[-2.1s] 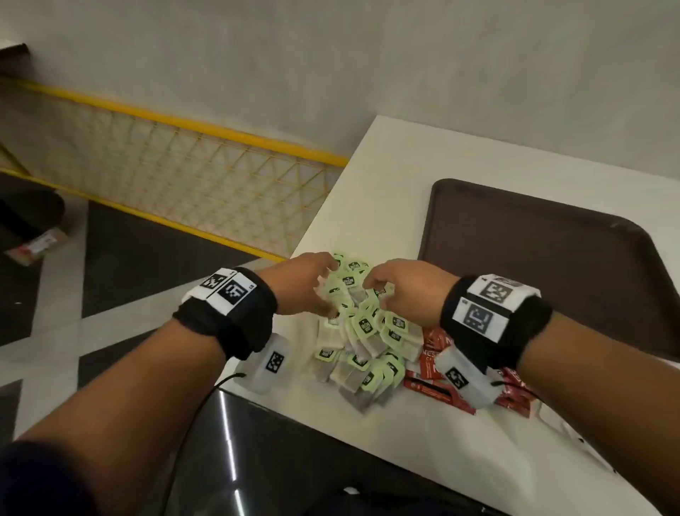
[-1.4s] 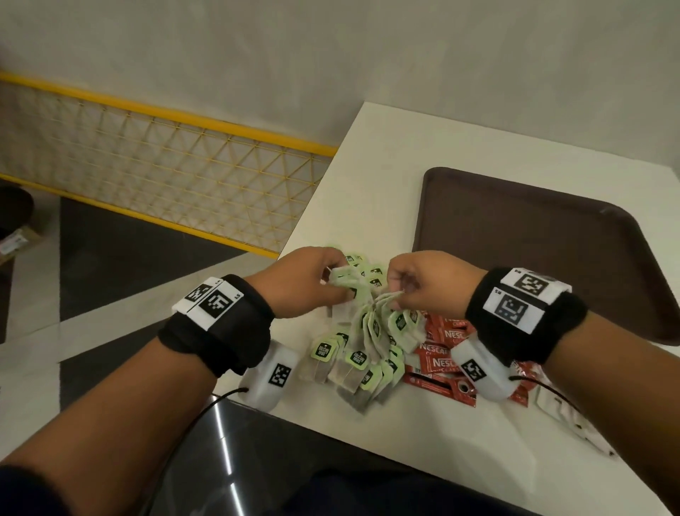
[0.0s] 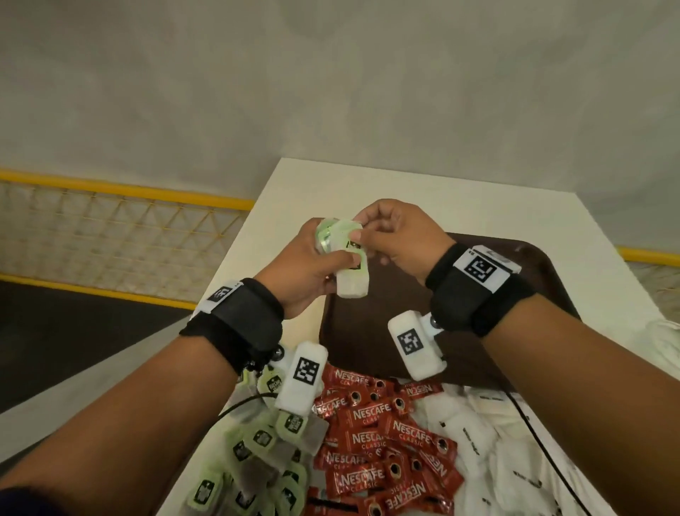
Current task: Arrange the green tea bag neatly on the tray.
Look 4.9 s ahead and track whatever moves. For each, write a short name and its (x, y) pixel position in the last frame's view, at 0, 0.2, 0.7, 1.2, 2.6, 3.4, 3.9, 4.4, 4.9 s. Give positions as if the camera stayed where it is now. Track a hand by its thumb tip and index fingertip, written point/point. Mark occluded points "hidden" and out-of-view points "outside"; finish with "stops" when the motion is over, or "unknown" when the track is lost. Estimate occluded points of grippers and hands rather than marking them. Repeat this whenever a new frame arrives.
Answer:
bunch of green tea bags: (342, 251) (333, 230) (324, 215) (307, 222) (318, 227) (317, 228) (312, 235) (318, 230) (310, 238)
green tea bag: hidden hidden (353, 220) (354, 230) (351, 235) (351, 226) (350, 220) stops
green tea bag: hidden hidden hidden hidden hidden hidden hidden (328, 231) (349, 247)
left hand: (358, 258)/(345, 228) (352, 237)/(333, 210) (336, 219)/(330, 204) (319, 226)/(309, 213) (323, 226)/(321, 214) (329, 226)/(326, 219) (319, 227)/(320, 223) (334, 235)/(327, 223) (314, 235)/(316, 226)
right hand: (353, 232)/(357, 225) (349, 237)/(355, 234) (358, 223)/(365, 219) (360, 234)/(364, 232) (359, 237)/(362, 237) (353, 233)/(355, 229) (355, 244)/(360, 241) (332, 227)/(337, 229) (350, 243)/(358, 242)

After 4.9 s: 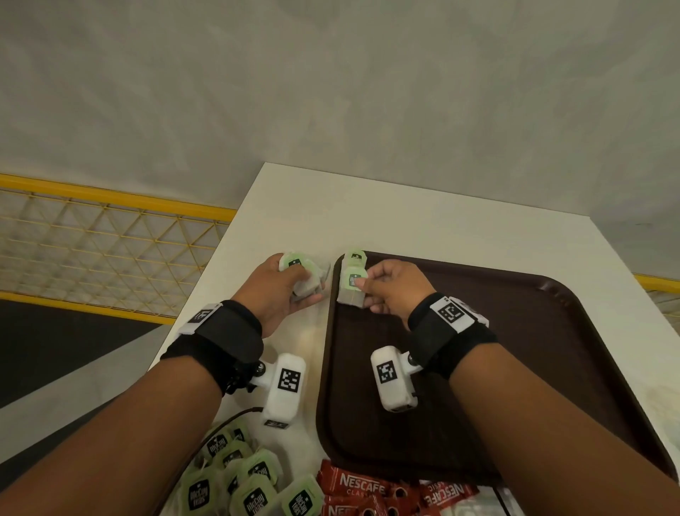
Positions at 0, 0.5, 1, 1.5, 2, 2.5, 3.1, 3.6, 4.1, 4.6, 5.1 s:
bunch of green tea bags: (303, 273) (304, 274) (303, 276) (310, 272) (301, 275) (300, 278) (311, 273) (311, 271) (295, 275) (308, 291) (299, 283)
green tea bag: hidden hidden hidden (328, 273) (352, 286) (351, 293) (351, 306) (351, 306) hidden hidden hidden
green tea bag: hidden hidden hidden hidden hidden hidden hidden (330, 280) (351, 306) (349, 315) (349, 315)
left hand: (309, 272)/(310, 258) (313, 273)/(315, 260) (310, 274)/(314, 263) (331, 282)/(328, 263) (309, 281)/(311, 269) (311, 280)/(313, 272) (322, 275)/(323, 262) (324, 274)/(329, 261) (304, 275)/(305, 260) (316, 296)/(323, 278) (315, 280)/(315, 272)
right hand: (353, 281)/(362, 279) (347, 284)/(365, 275) (353, 296)/(353, 277) (330, 275)/(338, 272) (350, 280)/(357, 282) (348, 288)/(363, 285) (330, 277)/(338, 273) (335, 289)/(345, 278) (359, 311)/(362, 311) (345, 269)/(345, 274) (353, 296)/(363, 286)

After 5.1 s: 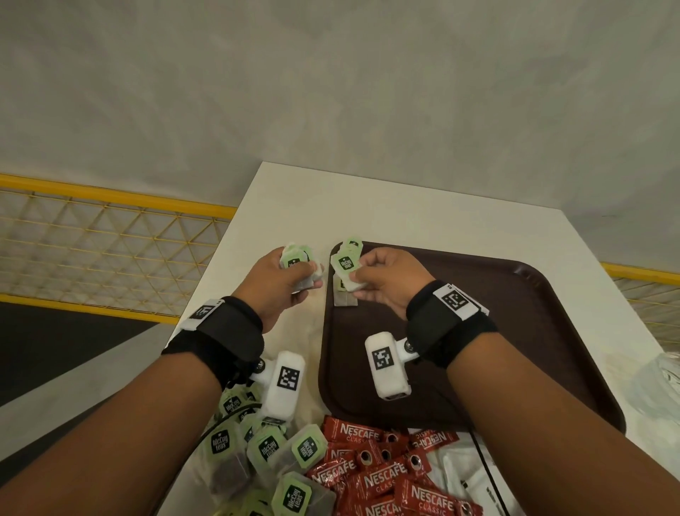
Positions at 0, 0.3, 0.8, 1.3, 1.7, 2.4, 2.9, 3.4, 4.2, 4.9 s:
bunch of green tea bags: (300, 266) (307, 261) (310, 270) (302, 284) (307, 285) (313, 277) (293, 279) (305, 291) hidden hidden
green tea bag: (348, 269) (343, 251) (345, 267) (345, 293) (346, 296) (346, 305) hidden hidden hidden hidden
green tea bag: hidden hidden hidden hidden hidden hidden hidden hidden (301, 284) (319, 291)
left hand: (314, 263)/(313, 256) (326, 252)/(327, 250) (328, 266)/(327, 264) (307, 287)/(313, 279) (304, 283)/(318, 279) (321, 281)/(332, 264) (304, 283)/(308, 273) (302, 289)/(312, 291) (302, 279)/(308, 284) (323, 293)/(321, 299)
right hand: (348, 276)/(356, 267) (341, 259)/(350, 255) (345, 265)/(350, 265) (345, 296)/(353, 290) (341, 295)/(363, 283) (325, 272)/(334, 270) (348, 303)/(355, 301) (347, 297)/(359, 300) (350, 310)/(356, 305) (336, 282)/(342, 286)

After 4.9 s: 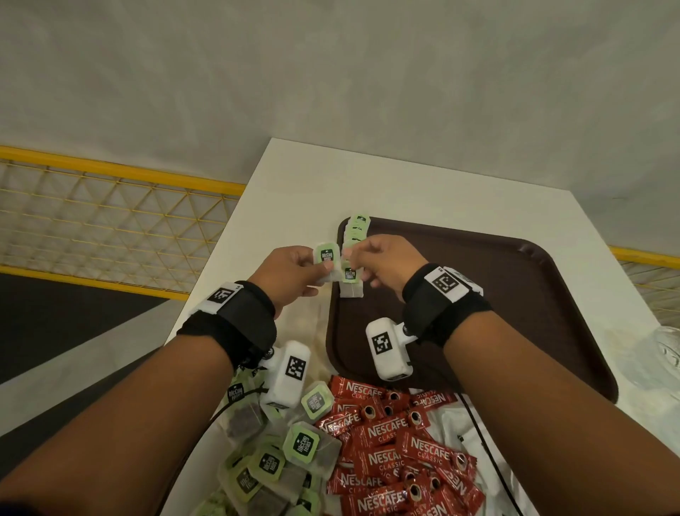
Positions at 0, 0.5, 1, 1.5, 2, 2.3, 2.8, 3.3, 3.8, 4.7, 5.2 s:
green tea bag: (328, 261) (352, 286) (351, 291) (351, 291) (351, 291) hidden hidden hidden hidden hidden hidden
bunch of green tea bags: hidden hidden (237, 375) (235, 386) (232, 391) (244, 344) (304, 301) (305, 290) (293, 292) (300, 297) (306, 294)
left hand: (331, 262)/(329, 268) (323, 251)/(325, 257) (275, 290)/(277, 296) (236, 412)/(215, 339) (235, 400)/(215, 390) (255, 340)/(257, 325) (322, 301)/(327, 289) (315, 290)/(317, 273) (299, 293)/(304, 275) (307, 310)/(316, 290) (316, 297)/(324, 297)
right hand: (345, 252)/(350, 257) (352, 280)/(359, 281) (339, 278)/(355, 274) (244, 410)/(240, 351) (239, 396)/(242, 364) (256, 354)/(268, 350) (352, 296)/(355, 292) (359, 294)/(364, 291) (360, 293)/(367, 292) (358, 272)/(364, 280) (354, 299)/(359, 296)

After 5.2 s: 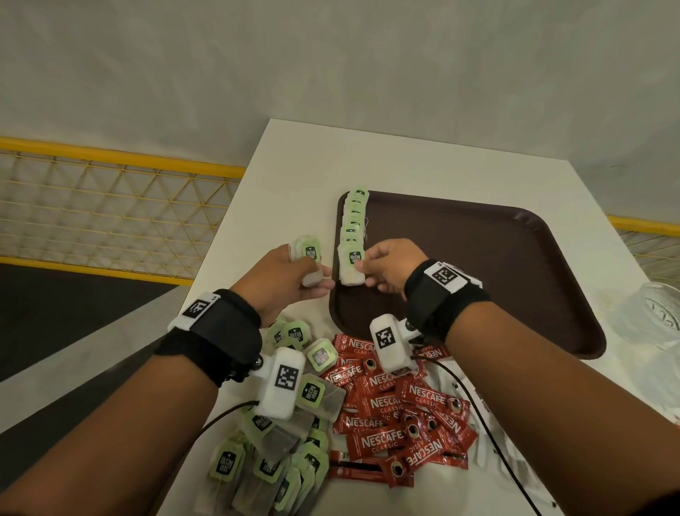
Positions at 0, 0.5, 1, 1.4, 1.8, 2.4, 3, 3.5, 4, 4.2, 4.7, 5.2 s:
green tea bag: hidden hidden hidden hidden hidden (310, 263) (315, 264) (353, 292) (352, 292) hidden hidden hidden
bunch of green tea bags: hidden hidden hidden hidden hidden hidden (284, 335) (284, 335) (284, 335) (284, 335) (275, 328) (295, 326)
left hand: (318, 262)/(325, 262) (315, 269)/(328, 263) (331, 268)/(336, 266) (308, 266)/(316, 269) (312, 272)/(325, 273) (308, 267)/(319, 272) (318, 267)/(310, 271) (311, 255)/(310, 256) (258, 278)/(258, 282) (238, 309)/(228, 294) (251, 328)/(235, 324) (284, 324)/(265, 322)
right hand: (354, 266)/(359, 263) (353, 257)/(365, 264) (352, 270)/(357, 268) (351, 276)/(360, 273) (353, 260)/(364, 267) (356, 281)/(361, 280) (350, 258)/(358, 267) (357, 295)/(362, 295) (352, 289)/(366, 290) (313, 314)/(320, 298) (285, 348)/(286, 316) (297, 344)/(303, 330)

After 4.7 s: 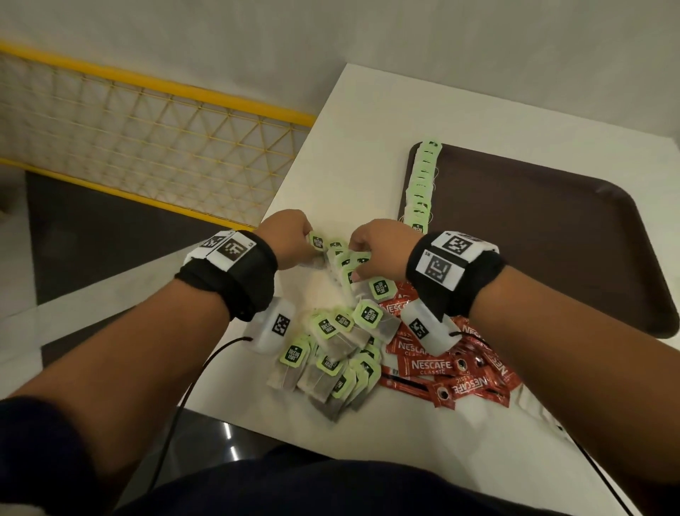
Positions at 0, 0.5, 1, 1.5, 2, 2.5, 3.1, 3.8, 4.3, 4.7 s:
bunch of green tea bags: (338, 257) (356, 259) (366, 249) (364, 219) (375, 204) (364, 201) (361, 209) (382, 211) (375, 210) (362, 205)
green tea bag: hidden hidden hidden hidden hidden (422, 217) (413, 242) (417, 249) (417, 249) hidden
green tea bag: hidden hidden hidden hidden hidden hidden hidden hidden (410, 215) (419, 246)
left hand: (319, 252)/(306, 245) (349, 254)/(331, 250) (353, 263)/(345, 240) (359, 203)/(367, 203) (392, 216)/(392, 195) (384, 208)/(378, 192) (379, 218)/(371, 200) (396, 223)/(402, 203) (393, 216)/(398, 200) (376, 213)/(375, 195)
right hand: (350, 272)/(351, 246) (362, 269)/(368, 259) (376, 247)/(382, 241) (373, 231)/(378, 226) (399, 215)/(408, 208) (430, 222)/(431, 217) (415, 242)/(423, 234) (405, 217)/(413, 217) (417, 213)/(426, 208) (424, 242)/(431, 236)

